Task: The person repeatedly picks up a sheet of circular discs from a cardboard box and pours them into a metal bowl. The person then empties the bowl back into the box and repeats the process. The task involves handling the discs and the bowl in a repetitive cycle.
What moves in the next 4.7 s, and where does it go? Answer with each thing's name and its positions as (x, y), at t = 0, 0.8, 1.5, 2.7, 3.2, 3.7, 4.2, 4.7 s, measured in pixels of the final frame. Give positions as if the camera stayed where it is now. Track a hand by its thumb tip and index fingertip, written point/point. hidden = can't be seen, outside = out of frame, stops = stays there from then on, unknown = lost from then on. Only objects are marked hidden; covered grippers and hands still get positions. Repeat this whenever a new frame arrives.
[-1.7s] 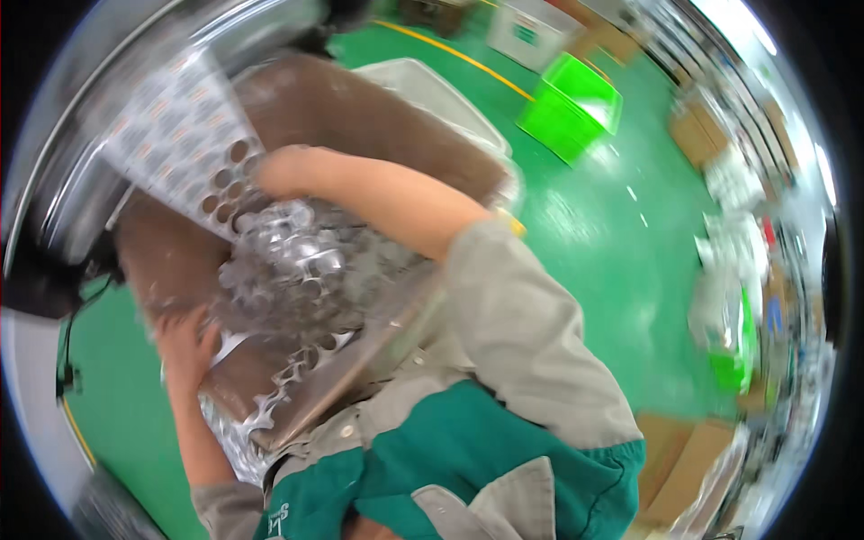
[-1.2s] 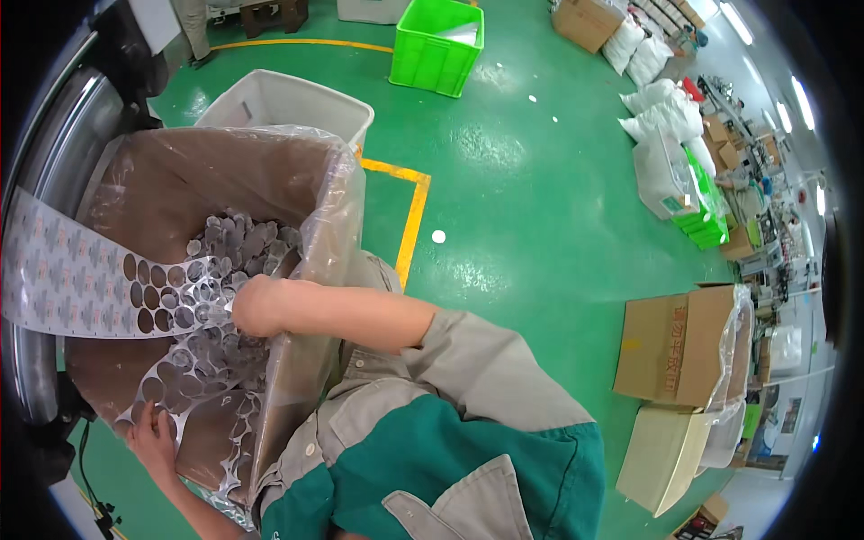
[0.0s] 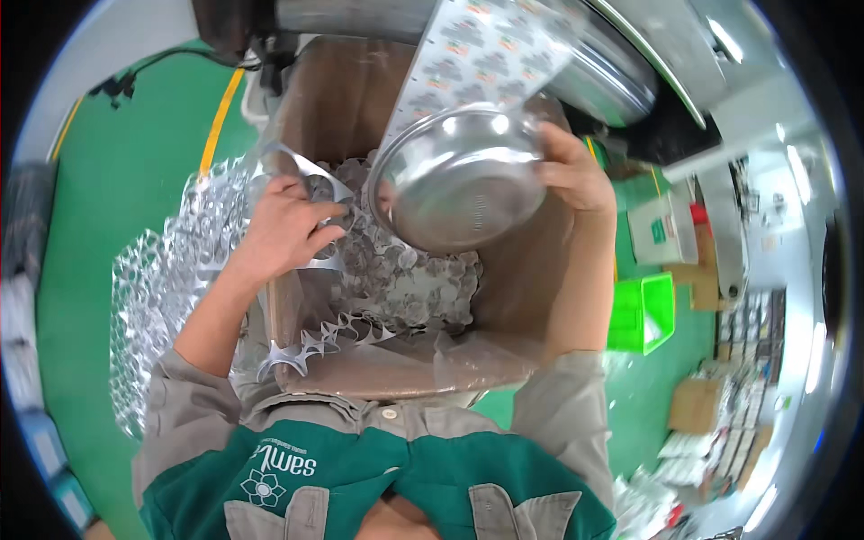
stainless steel bowl: (459, 180) (456, 199) (435, 252) (401, 255) (408, 256) (486, 316) (511, 175) (442, 251)
long die-cut foil strip with round holes: (313, 209) (320, 212) (315, 245) (367, 222) (373, 226) (388, 214) (379, 235) (330, 263)
left hand: (338, 235)/(337, 214) (325, 185)/(330, 169) (266, 224)/(267, 180) (406, 152)/(428, 110) (408, 178)/(436, 127) (383, 191)/(411, 137) (364, 231)/(391, 196) (319, 266)/(334, 237)
right hand: (541, 170)/(521, 148) (517, 189)/(495, 165) (451, 242)/(444, 224) (398, 258)/(393, 236) (406, 271)/(404, 246) (570, 301)/(552, 281) (511, 160)/(494, 158) (436, 240)/(438, 219)

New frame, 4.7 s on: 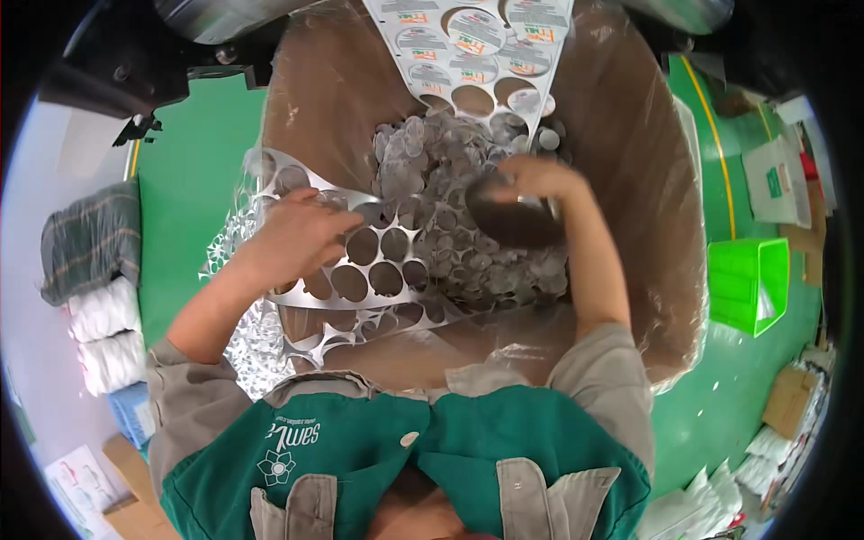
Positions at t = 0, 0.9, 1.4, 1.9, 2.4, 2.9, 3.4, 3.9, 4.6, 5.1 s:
stainless steel bowl: (513, 211) (514, 214) (521, 226) (392, 145) (523, 218) (481, 116) (461, 155) (539, 212) (505, 188) (456, 150)
long die-cut foil strip with round holes: (354, 250) (320, 243) (354, 217) (337, 204) (322, 191) (327, 181) (332, 202) (245, 220) (321, 198) (313, 202)
left hand: (340, 255)/(355, 220) (209, 263)/(197, 204) (343, 299)/(348, 256) (241, 218)/(251, 187) (90, 273)/(81, 249) (340, 253)/(347, 197) (304, 220)/(327, 196) (44, 307)/(37, 292) (341, 253)/(341, 206) (338, 227)/(341, 214)
right hand: (502, 200)/(506, 171) (502, 205)/(502, 189) (517, 195)/(530, 181) (565, 114)/(510, 80) (515, 235)/(521, 219) (538, 135)/(534, 129) (487, 151)/(484, 126) (510, 217)/(520, 202) (518, 165)/(535, 160) (532, 138)/(499, 105)

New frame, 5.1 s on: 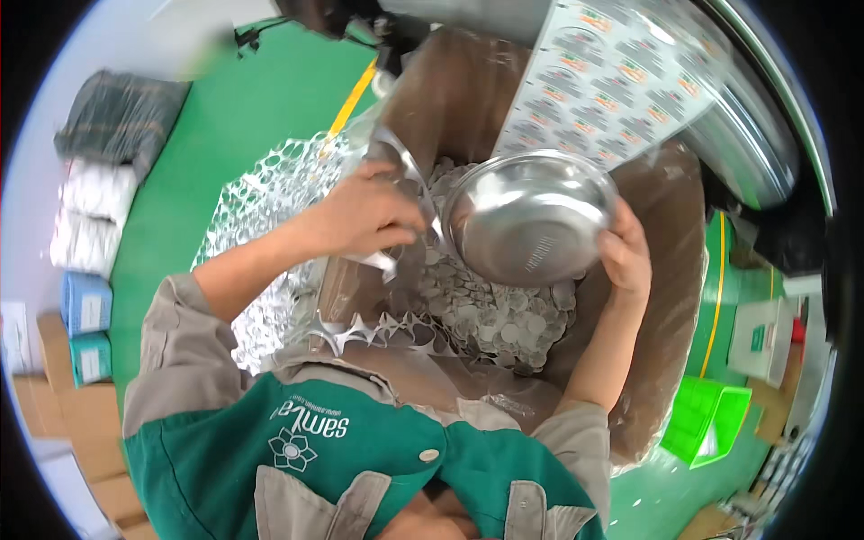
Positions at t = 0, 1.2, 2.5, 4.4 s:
stainless steel bowl: (529, 219) hidden hidden (493, 297)
long die-cut foil strip with round holes: (394, 202) (454, 246) (475, 267) (397, 281)
left hand: (406, 236)/(413, 226) (332, 217)/(332, 209) (349, 269)/(345, 267) (312, 270)/(315, 262)
right hand: (595, 238)/(577, 198) (516, 300)/(522, 288) (513, 323)/(517, 305) (503, 291)/(510, 278)

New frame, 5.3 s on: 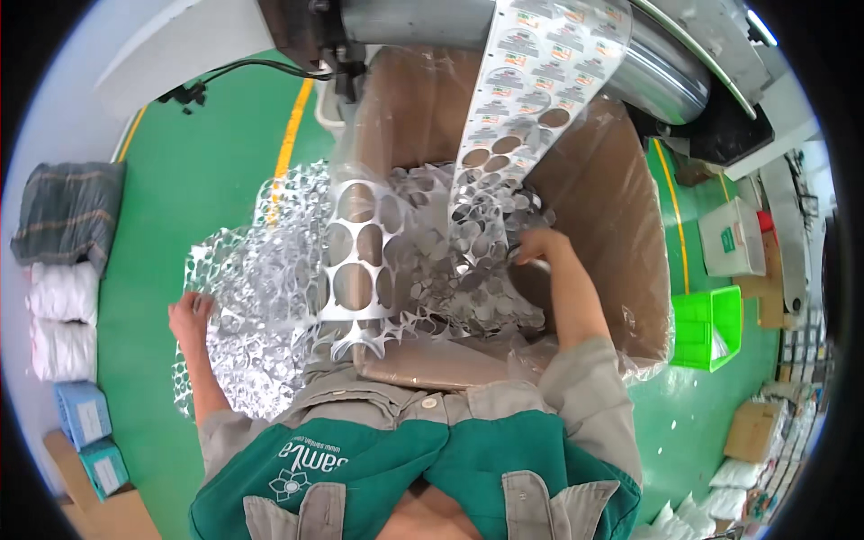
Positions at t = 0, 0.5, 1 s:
stainless steel bowl: (532, 281) (520, 211) (405, 177)
long die-cut foil strip with round holes: (354, 263) (311, 250) (264, 282)
left hand: (204, 300)/(196, 301) (166, 308)/(158, 312) (229, 268)/(213, 261)
right hand: (521, 262)/(529, 254) (520, 197)/(523, 176) (514, 125)/(490, 118)

